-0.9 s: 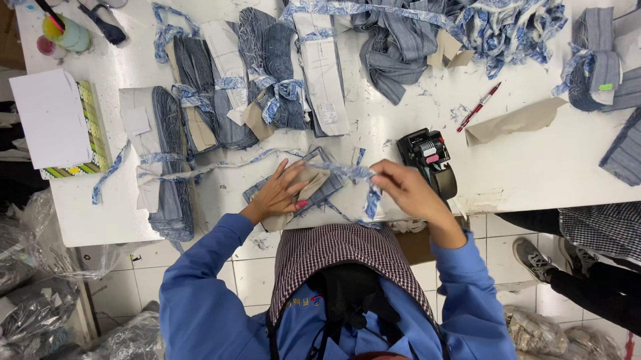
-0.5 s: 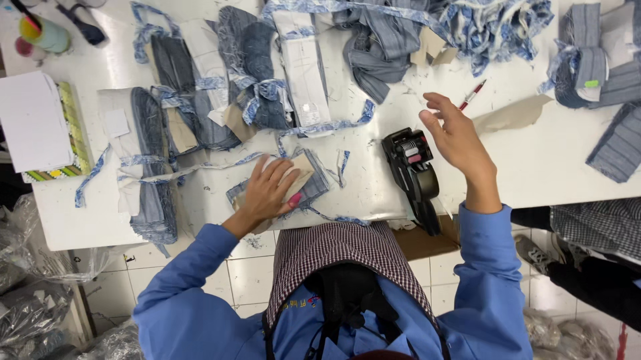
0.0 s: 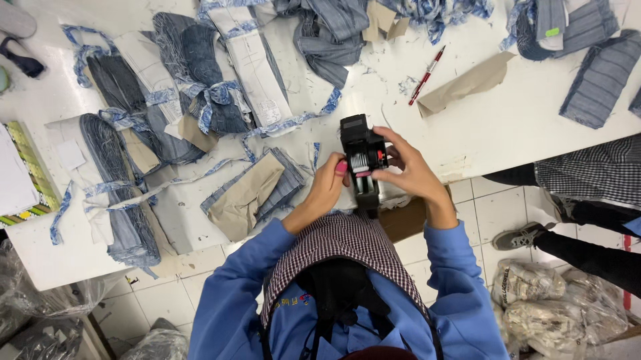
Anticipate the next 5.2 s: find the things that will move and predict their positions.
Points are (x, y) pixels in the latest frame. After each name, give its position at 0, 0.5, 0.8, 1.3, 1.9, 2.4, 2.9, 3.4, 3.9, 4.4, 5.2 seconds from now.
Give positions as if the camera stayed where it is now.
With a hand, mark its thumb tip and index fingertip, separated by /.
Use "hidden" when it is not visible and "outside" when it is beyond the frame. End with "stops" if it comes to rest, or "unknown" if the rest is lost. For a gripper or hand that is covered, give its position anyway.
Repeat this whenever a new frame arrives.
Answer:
black label gun: (362, 163) (344, 180) (343, 180) (343, 180) (343, 179) (341, 180) (343, 180) (342, 179) (342, 179) (342, 179) (358, 131)
left hand: (342, 162)/(347, 168) (332, 207)/(332, 197) (330, 206)/(332, 198) (330, 203)/(330, 201) (328, 204)/(330, 201) (326, 203)/(327, 204) (328, 201)/(330, 202) (328, 202)/(330, 199) (333, 203)/(327, 204) (339, 213)/(328, 185) (301, 193)/(305, 181)
right hand: (373, 168)/(376, 130) (360, 205)/(366, 183) (359, 204)/(365, 182) (359, 204)/(366, 182) (360, 204)/(366, 182) (359, 205)/(365, 183) (361, 204)/(367, 183) (361, 204)/(367, 182) (361, 205)/(367, 183) (360, 205)/(366, 183) (362, 169)/(371, 166)

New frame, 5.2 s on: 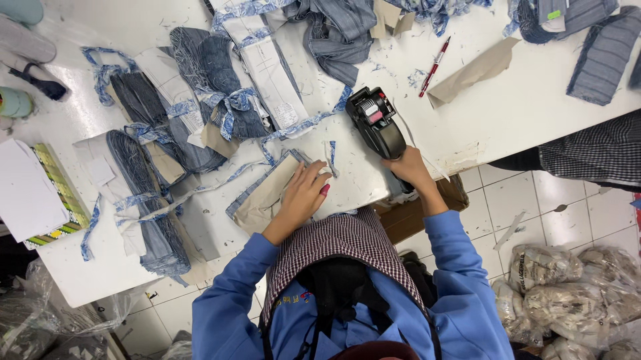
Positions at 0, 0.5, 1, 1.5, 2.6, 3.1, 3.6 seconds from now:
black label gun: (377, 124) (364, 130) stops
red pen: (434, 67) (427, 63) (304, 73) stops
long blue-and-white fabric strip: (268, 138) (268, 138) (268, 138) (268, 138) (243, 149) hidden hidden
small denim stack with beige paper: (274, 190) (284, 187) (295, 181) (290, 185) (286, 194) (291, 184) (291, 184)
left hand: (325, 189)/(328, 177) (318, 201)/(314, 169) (323, 200)/(323, 164) (303, 190)/(286, 161) (302, 195)/(285, 171) (305, 192)/(288, 163) (302, 188)/(285, 159)
right hand: (381, 161)/(389, 158) (422, 69)/(427, 58) (310, 70)/(298, 63) (395, 183)/(397, 171) (240, 158)/(243, 158) unknown

